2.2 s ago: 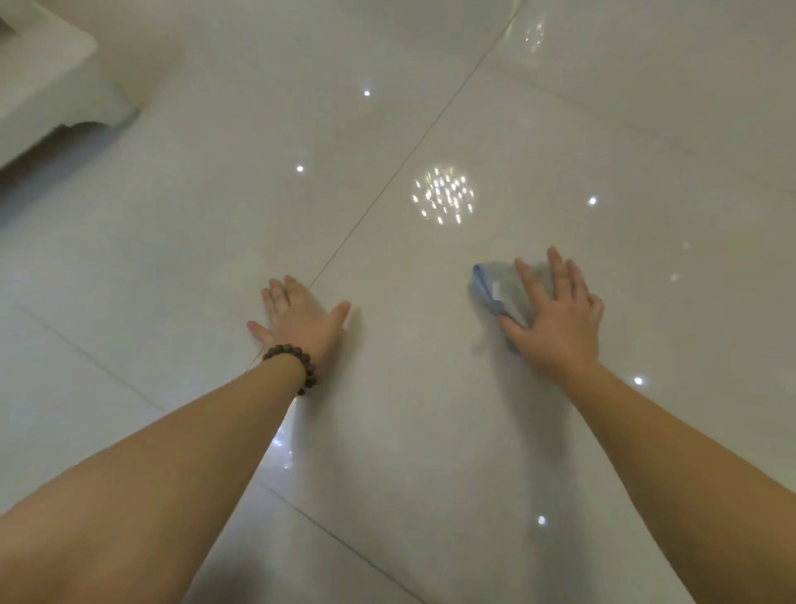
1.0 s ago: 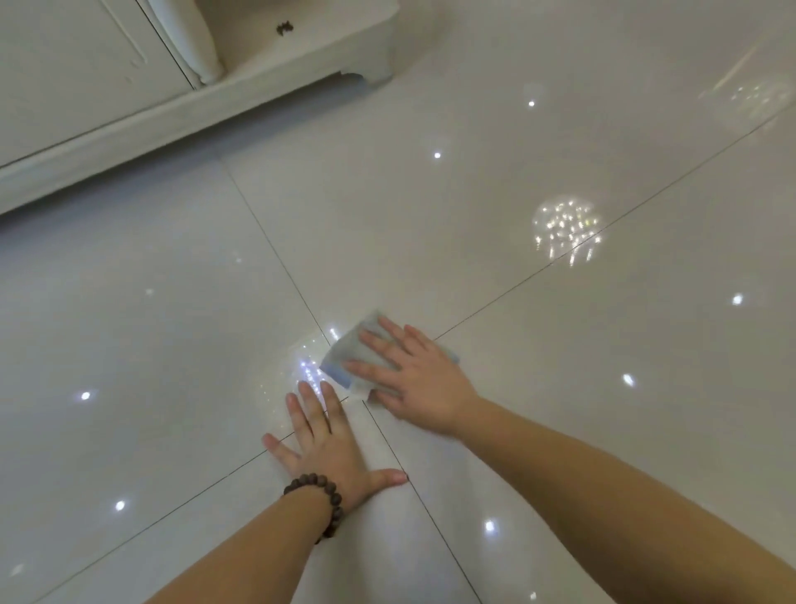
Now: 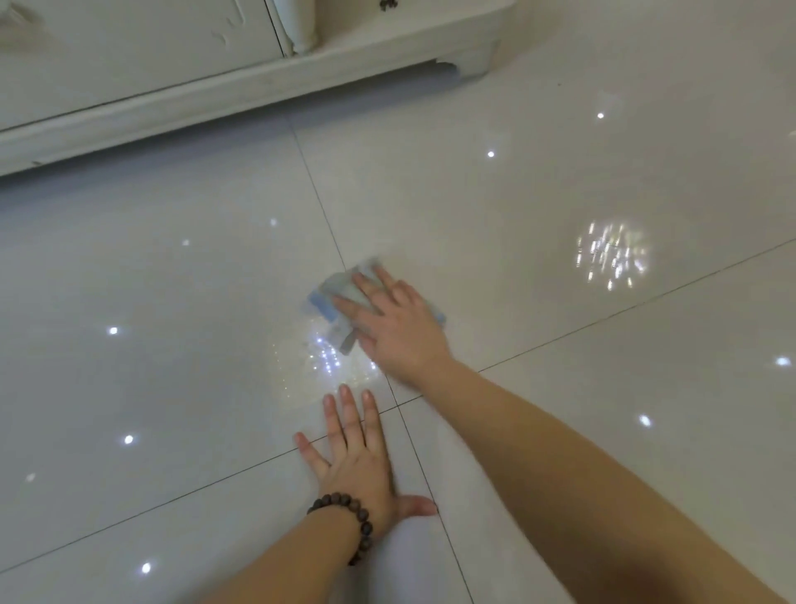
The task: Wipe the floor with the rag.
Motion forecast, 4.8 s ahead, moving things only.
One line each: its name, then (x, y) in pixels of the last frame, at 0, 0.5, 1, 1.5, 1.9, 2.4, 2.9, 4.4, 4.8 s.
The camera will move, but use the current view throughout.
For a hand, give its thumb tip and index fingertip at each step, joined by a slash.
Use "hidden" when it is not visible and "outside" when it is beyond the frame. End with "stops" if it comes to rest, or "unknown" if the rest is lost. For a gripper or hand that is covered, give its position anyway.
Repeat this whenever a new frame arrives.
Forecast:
grey rag with blue trim: (367, 303) (424, 356) (460, 426) (459, 442) (617, 581) outside (616, 527) outside outside
left hand: (445, 503)/(359, 394) (447, 502)/(356, 391) (449, 508)/(358, 393) (446, 507)/(359, 391) outside/(406, 470) outside/(377, 479) outside/(379, 481) outside/(448, 573) outside/(449, 572)
right hand: (358, 336)/(334, 306) (418, 386)/(402, 347) (443, 455)/(433, 412) (439, 469)/(437, 423) outside/(629, 583) outside (568, 519)/(593, 479) outside outside

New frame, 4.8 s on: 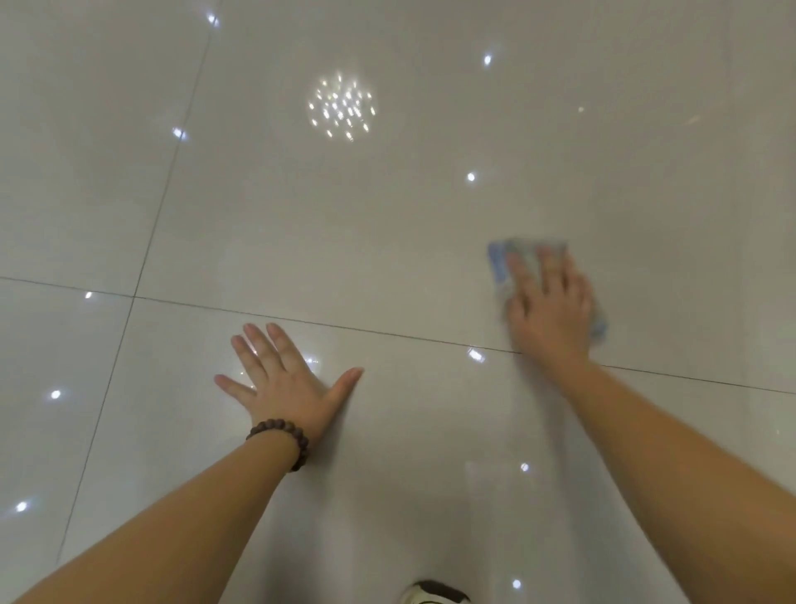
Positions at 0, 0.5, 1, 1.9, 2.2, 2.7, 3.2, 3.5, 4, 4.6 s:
grey rag with blue trim: (542, 281) (435, 235) (322, 233) (125, 350) (193, 257) (195, 358) (141, 547) (156, 485) (88, 540) (171, 522)
left hand: (360, 363)/(268, 325) (287, 384)/(190, 354) (232, 395)/(130, 396) (222, 395)/(130, 399) (232, 395)/(128, 399) (80, 574)/(11, 574) outside (149, 601)/outside (147, 601)/(1, 580) (151, 603)/(8, 575)
right hand: (516, 292)/(516, 251) (411, 251)/(408, 209) (301, 253)/(287, 216) (136, 389)/(93, 383) (178, 285)/(150, 250) (178, 393)/(160, 359) (139, 572)/(129, 524) (159, 517)/(138, 476) (88, 584)/(61, 551) (180, 555)/(151, 524)

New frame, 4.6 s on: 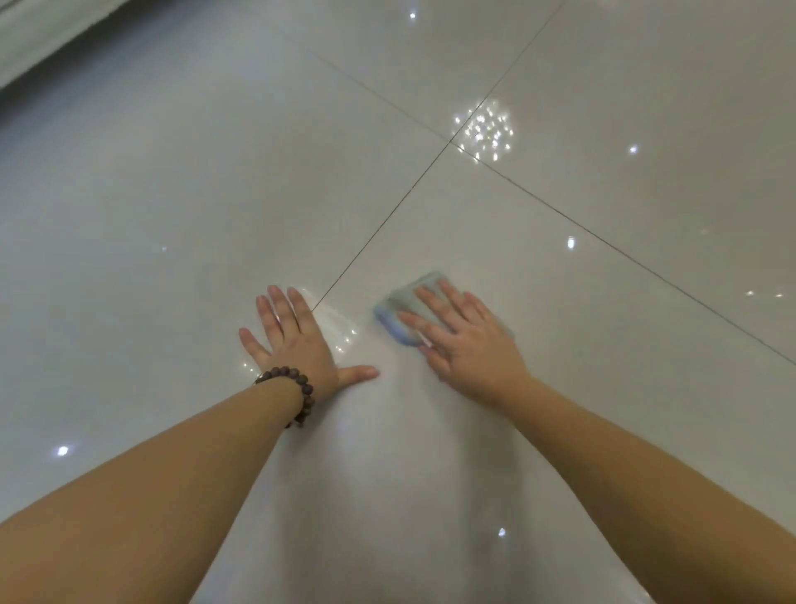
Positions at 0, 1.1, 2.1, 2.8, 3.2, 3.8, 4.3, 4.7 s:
grey rag with blue trim: (428, 313) (485, 332) (556, 405) (580, 398) (596, 383) (746, 325) (546, 498) (552, 506)
left hand: (384, 367)/(286, 290) (423, 434)/(340, 332) (428, 438)/(343, 331) (421, 435)/(341, 333) (425, 436)/(361, 333) (519, 502)/(443, 376) (513, 502)/(443, 377) (385, 557)/(321, 440)
right hand: (424, 342)/(408, 308) (466, 346)/(480, 309) (550, 424)/(551, 381) (563, 408)/(561, 372) (576, 390)/(581, 359) (717, 331)/(741, 303) (514, 529)/(516, 477) (516, 521)/(535, 473)

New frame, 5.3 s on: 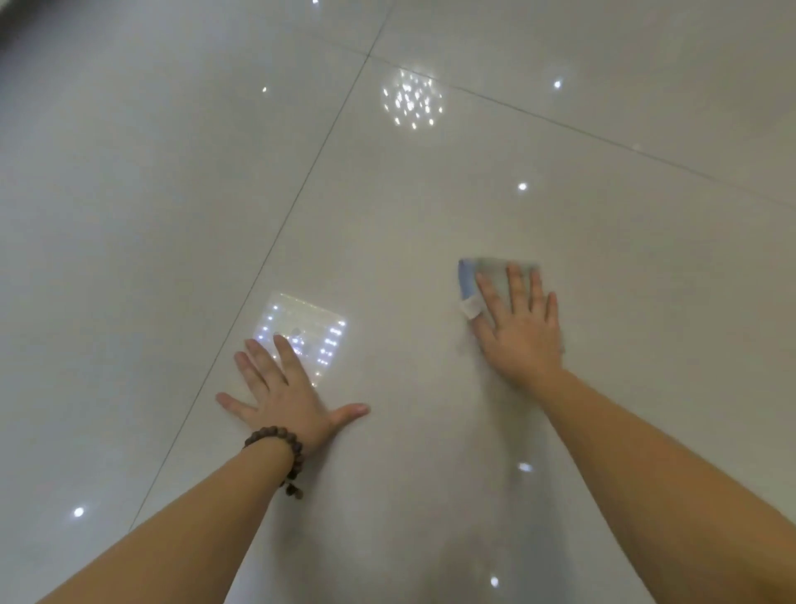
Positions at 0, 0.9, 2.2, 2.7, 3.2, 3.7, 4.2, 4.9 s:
grey rag with blue trim: (505, 296) (353, 197) (262, 151) (196, 266) (218, 314) (116, 455) (155, 447) (187, 264)
left hand: (374, 400)/(271, 336) (374, 405)/(268, 337) (279, 375)/(150, 341) (278, 376)/(152, 343) (272, 380)/(141, 344) (186, 466)/(65, 453) (204, 461)/(115, 457) (201, 494)/(44, 497)
right hand: (477, 313)/(485, 276) (322, 215)/(326, 182) (247, 169)/(257, 139) (191, 291)/(173, 261) (225, 341)/(203, 317) (98, 494)/(75, 473) (148, 480)/(105, 461) (164, 279)/(158, 240)

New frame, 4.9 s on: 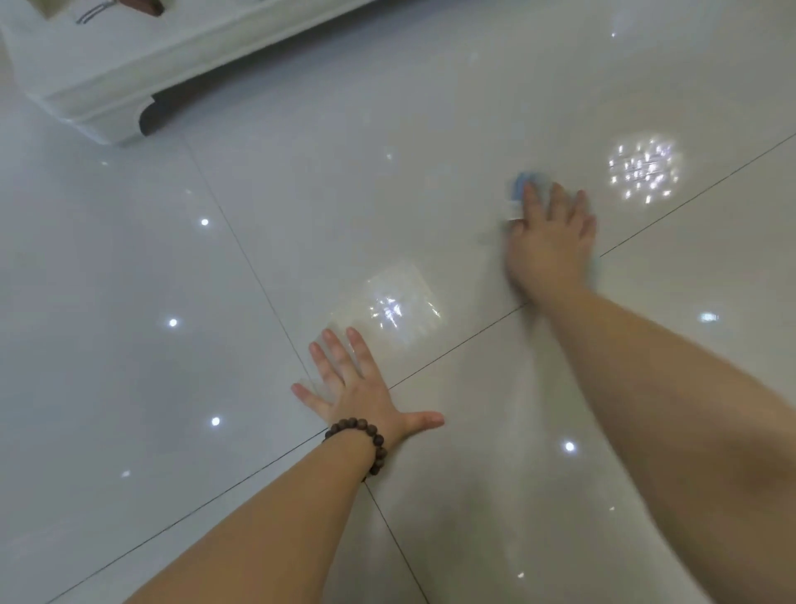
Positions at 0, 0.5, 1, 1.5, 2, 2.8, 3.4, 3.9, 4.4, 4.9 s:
grey rag with blue trim: (542, 218) (773, 334) (779, 453) (622, 476) (672, 458) (650, 431) (445, 324) (307, 321) (337, 443) (288, 399)
left hand: (452, 415)/(343, 328) (454, 418)/(348, 330) (539, 481)/(445, 359) (521, 498)/(441, 362) (515, 501)/(441, 364) (345, 525)/(269, 400) (347, 522)/(269, 399) (347, 521)/(262, 403) (287, 500)/(203, 391) (288, 498)/(203, 391)
right hand: (519, 219)/(532, 183) (760, 330)/(789, 311) (744, 445)/(756, 407) (593, 484)/(590, 439) (636, 441)/(658, 408) (616, 424)/(660, 404) (421, 340)/(438, 299) (293, 341)/(297, 297) (314, 472)/(317, 419) (272, 438)/(274, 389)

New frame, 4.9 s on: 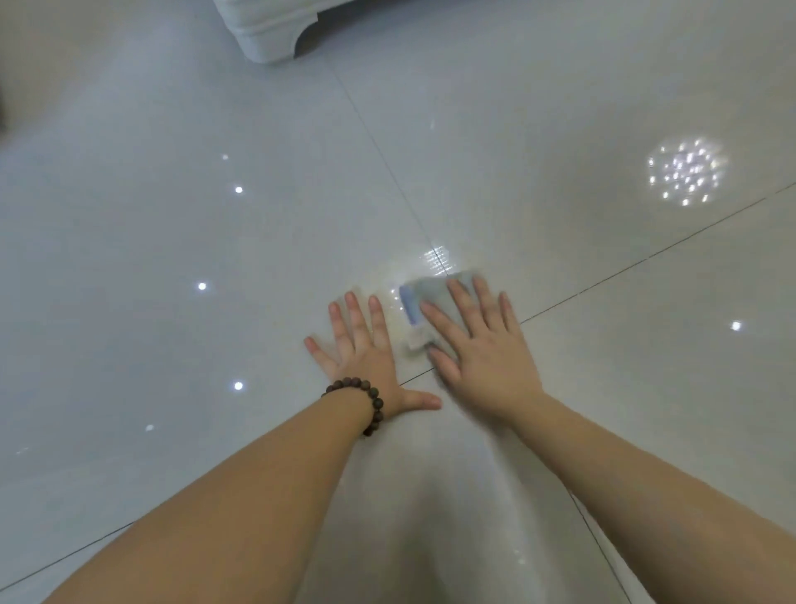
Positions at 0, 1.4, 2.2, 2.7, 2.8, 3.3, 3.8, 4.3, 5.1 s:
grey rag with blue trim: (448, 311) (764, 563) (607, 495) (437, 497) (432, 367) (412, 500) (334, 208) (276, 125) (362, 230)
left hand: (448, 401)/(365, 297) (443, 404)/(384, 333) (421, 427)/(374, 362) (326, 409)/(261, 368) (326, 409)/(261, 368) (279, 343)/(215, 308) (262, 280)/(210, 250) (270, 285)/(225, 262) (267, 285)/(214, 252)
right hand: (433, 346)/(430, 303) (719, 559)/(768, 539) (585, 519)/(587, 468) (428, 529)/(400, 487) (425, 397)/(414, 350) (406, 541)/(377, 497) (316, 238)/(316, 201) (249, 142)/(252, 111) (349, 253)/(358, 217)

